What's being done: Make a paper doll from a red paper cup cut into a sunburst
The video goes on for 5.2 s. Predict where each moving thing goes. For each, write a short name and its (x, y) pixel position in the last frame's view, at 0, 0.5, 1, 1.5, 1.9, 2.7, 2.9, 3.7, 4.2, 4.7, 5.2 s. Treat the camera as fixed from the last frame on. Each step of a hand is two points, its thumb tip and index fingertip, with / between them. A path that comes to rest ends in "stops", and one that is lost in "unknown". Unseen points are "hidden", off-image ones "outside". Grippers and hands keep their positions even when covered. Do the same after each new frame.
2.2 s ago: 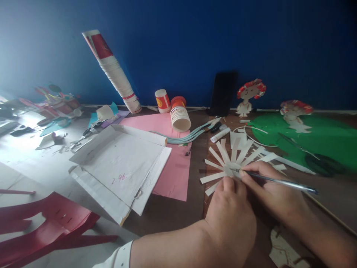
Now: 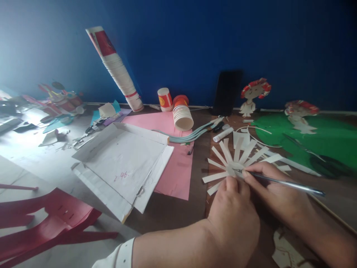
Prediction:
ballpoint pen: (279, 182) (279, 181) (280, 182) (280, 182) (279, 181) (301, 190) (321, 186) (335, 196) (335, 200) (323, 195) (313, 190)
left hand: (250, 208)/(241, 195) (250, 207)/(241, 194) (250, 209)/(242, 195) (250, 208)/(242, 196) (250, 209)/(243, 196) (251, 208)/(242, 192) (248, 210)/(239, 196) (235, 194)/(232, 179) (236, 196)/(235, 182) (239, 202)/(238, 183) (239, 198)/(238, 184)
right hand: (244, 172)/(244, 171) (244, 172)/(245, 172) (244, 173)/(244, 172) (244, 173)/(245, 172) (245, 173)/(245, 172) (256, 174)/(257, 171) (282, 169)/(283, 165) (279, 174)/(277, 169) (273, 175)/(271, 171) (267, 174)/(266, 171) (264, 174)/(262, 172)

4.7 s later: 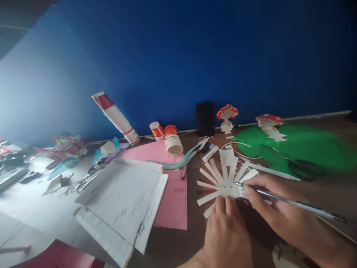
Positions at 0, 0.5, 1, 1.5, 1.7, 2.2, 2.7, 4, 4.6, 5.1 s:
ballpoint pen: (290, 202) (285, 198) (271, 201) (267, 205) stops
left hand: (237, 222)/(233, 201) (236, 218)/(233, 203) (242, 220)/(236, 201) (244, 220)/(236, 199) (244, 221)/(236, 200) (246, 221)/(237, 199) (246, 222)/(238, 198) (249, 224)/(239, 201) stops
right hand: (246, 189)/(246, 186) (245, 190)/(245, 187) (240, 193)/(242, 195) (242, 195)/(240, 199) (240, 196)/(239, 198) stops

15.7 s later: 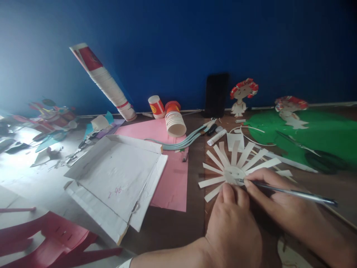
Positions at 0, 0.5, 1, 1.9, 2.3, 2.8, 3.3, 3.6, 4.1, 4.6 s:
ballpoint pen: (286, 191) (286, 192) (286, 192) (288, 192) (287, 192) (285, 191) (286, 192) (285, 191) (294, 193) (288, 192)

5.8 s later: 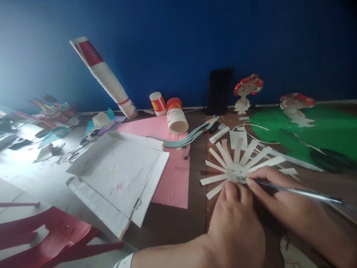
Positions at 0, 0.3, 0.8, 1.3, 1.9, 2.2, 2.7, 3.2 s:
ballpoint pen: (290, 190) (290, 189) (290, 189) (289, 189) (300, 191) (296, 190) (293, 189) (291, 189)
left hand: (251, 212)/(248, 187) (252, 215)/(249, 191) (251, 213)/(248, 190) (254, 214)/(248, 190) (255, 217)/(248, 194) (253, 211)/(248, 188) stops
right hand: (247, 180)/(248, 181) (248, 180)/(248, 181) (247, 179)/(248, 180) (247, 179)/(247, 180) (254, 179)/(255, 179) (250, 180)/(251, 181) stops

